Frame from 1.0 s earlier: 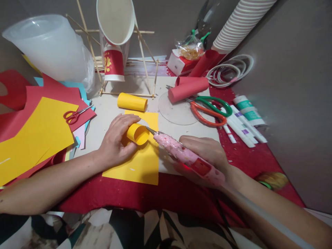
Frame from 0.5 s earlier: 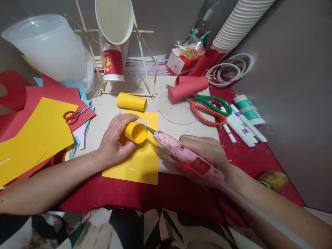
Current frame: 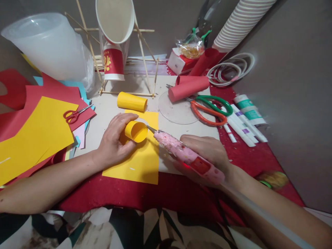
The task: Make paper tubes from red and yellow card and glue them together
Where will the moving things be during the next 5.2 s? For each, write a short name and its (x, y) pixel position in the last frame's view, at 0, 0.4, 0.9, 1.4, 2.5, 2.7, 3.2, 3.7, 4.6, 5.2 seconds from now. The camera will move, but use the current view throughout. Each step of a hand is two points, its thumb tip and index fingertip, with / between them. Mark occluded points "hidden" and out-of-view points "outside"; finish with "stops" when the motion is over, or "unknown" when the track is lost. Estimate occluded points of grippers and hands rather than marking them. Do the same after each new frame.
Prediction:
pink hot glue gun: (187, 156) (187, 156) (188, 157) (187, 160) (187, 163) (187, 164) (186, 167) (185, 168) (182, 172) (181, 173)
left hand: (136, 137)/(140, 120) (136, 136)/(139, 119) (135, 136)/(137, 118) stops
right hand: (172, 152)/(182, 160) (173, 153)/(183, 162) (169, 153)/(184, 163) (173, 156)/(185, 165) (171, 158)/(186, 169) (170, 159)/(185, 169) (171, 161)/(184, 170) (169, 163)/(185, 172) (165, 169)/(173, 169) (165, 166)/(176, 171)

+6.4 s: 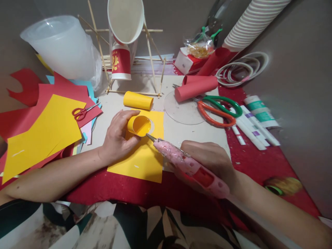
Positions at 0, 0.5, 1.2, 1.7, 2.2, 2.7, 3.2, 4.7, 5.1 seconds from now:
yellow paper tube: (139, 125) (138, 125) (138, 124) (138, 124) (138, 125) (139, 125) (141, 131) (145, 134) (146, 133)
pink hot glue gun: (189, 167) (191, 162) (190, 164) (192, 161) (190, 166) (188, 170) (199, 162) (196, 160) (196, 162)
left hand: (138, 132)/(141, 115) (138, 132)/(140, 115) (138, 131)/(140, 115) (137, 132)/(140, 114) (138, 132)/(140, 115) (139, 132)/(141, 115) (144, 137)/(144, 119) (146, 140)/(150, 121) (145, 140)/(151, 120)
right hand: (174, 160)/(190, 170) (176, 156)/(191, 168) (176, 157)/(189, 170) (177, 157)/(188, 167) (175, 159)/(191, 173) (170, 165)/(188, 173) (177, 159)/(184, 166) (177, 159)/(172, 156) (177, 155)/(181, 161)

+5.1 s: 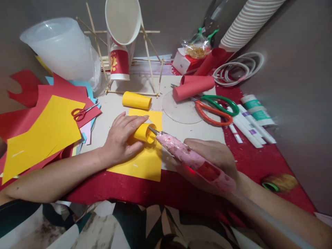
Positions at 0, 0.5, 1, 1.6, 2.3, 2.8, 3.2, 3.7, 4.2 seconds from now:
right hand: (174, 154)/(179, 160) (172, 149)/(178, 157) (170, 150)/(182, 160) (171, 154)/(180, 163) (170, 154)/(182, 164) (173, 158)/(188, 168) (173, 155)/(190, 168) (176, 156)/(190, 171) (176, 156)/(191, 173)

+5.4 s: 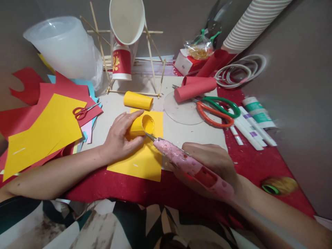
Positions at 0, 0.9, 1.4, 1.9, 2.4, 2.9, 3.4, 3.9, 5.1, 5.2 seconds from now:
yellow paper tube: (142, 125) (141, 127) (143, 130) (144, 132) (142, 132) (130, 115) (151, 130) (135, 131) (159, 134) (160, 135)
pink hot glue gun: (191, 166) (196, 167) (193, 167) (193, 166) (196, 134) (184, 123) (187, 127) (190, 130) stops
left hand: (140, 135)/(145, 112) (142, 136)/(144, 115) (144, 138)/(148, 118) (144, 139)/(148, 120) (143, 139)/(145, 117) (145, 131)/(128, 104) (150, 145)/(152, 121) (130, 141)/(131, 122) (154, 138)/(156, 131) (154, 139)/(157, 132)
right hand: (177, 158)/(193, 174) (178, 158)/(197, 174) (176, 158)/(197, 174) (178, 159)/(196, 175) (179, 137)/(183, 139) (180, 135)/(192, 128) (159, 159)/(145, 117) (174, 149)/(168, 131) (153, 178)/(150, 171) (153, 177)/(150, 170)

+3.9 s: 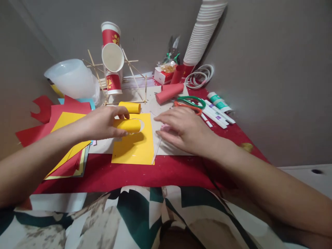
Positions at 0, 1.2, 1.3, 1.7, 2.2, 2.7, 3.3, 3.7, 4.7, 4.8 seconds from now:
yellow paper tube: (130, 126) (148, 127) (149, 128) (152, 129) (153, 130) (148, 126) (148, 126) (143, 133) (132, 130) (132, 130)
left hand: (127, 133)/(127, 121) (145, 130)/(146, 125) (145, 131)/(146, 126) (149, 132)/(148, 128) (149, 130)/(149, 128) (172, 125)/(179, 92) (135, 141)/(134, 140) (137, 142)/(137, 144) stops
right hand: (157, 132)/(152, 122) (150, 163)/(148, 159) (149, 161)/(148, 158) (150, 160)/(148, 159) (150, 159)/(149, 159) (151, 167)/(149, 158) (143, 130)/(127, 111) (140, 136)/(130, 123) (143, 133)/(131, 103) (140, 136)/(128, 109)

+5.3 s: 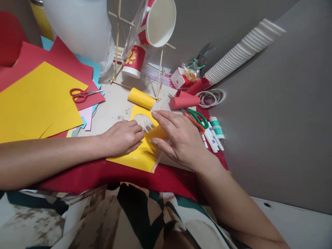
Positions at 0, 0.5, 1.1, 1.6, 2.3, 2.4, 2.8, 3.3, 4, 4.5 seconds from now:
yellow paper tube: (142, 99) (142, 99) (142, 99) (139, 95) (147, 81) (149, 75) (169, 93) (182, 92) (201, 104) (215, 104)
pink hot glue gun: (179, 131) (179, 131) (179, 131) (175, 129) (302, 136) outside (329, 110) (295, 111) (262, 113) (276, 119)
left hand: (142, 140)/(137, 139) (141, 140)/(137, 138) (129, 149)/(139, 135) (135, 105)/(143, 89) (156, 92)/(158, 78) (159, 89)/(163, 69) (233, 102)/(230, 77) (201, 110)/(253, 84) (215, 118)/(263, 109) (232, 121)/outside
right hand: (151, 140)/(151, 117) (193, 137)/(212, 107) (183, 147)/(184, 136) (178, 139)/(179, 134) (306, 153)/(287, 136) outside/(304, 144) (316, 107)/(278, 113) unknown

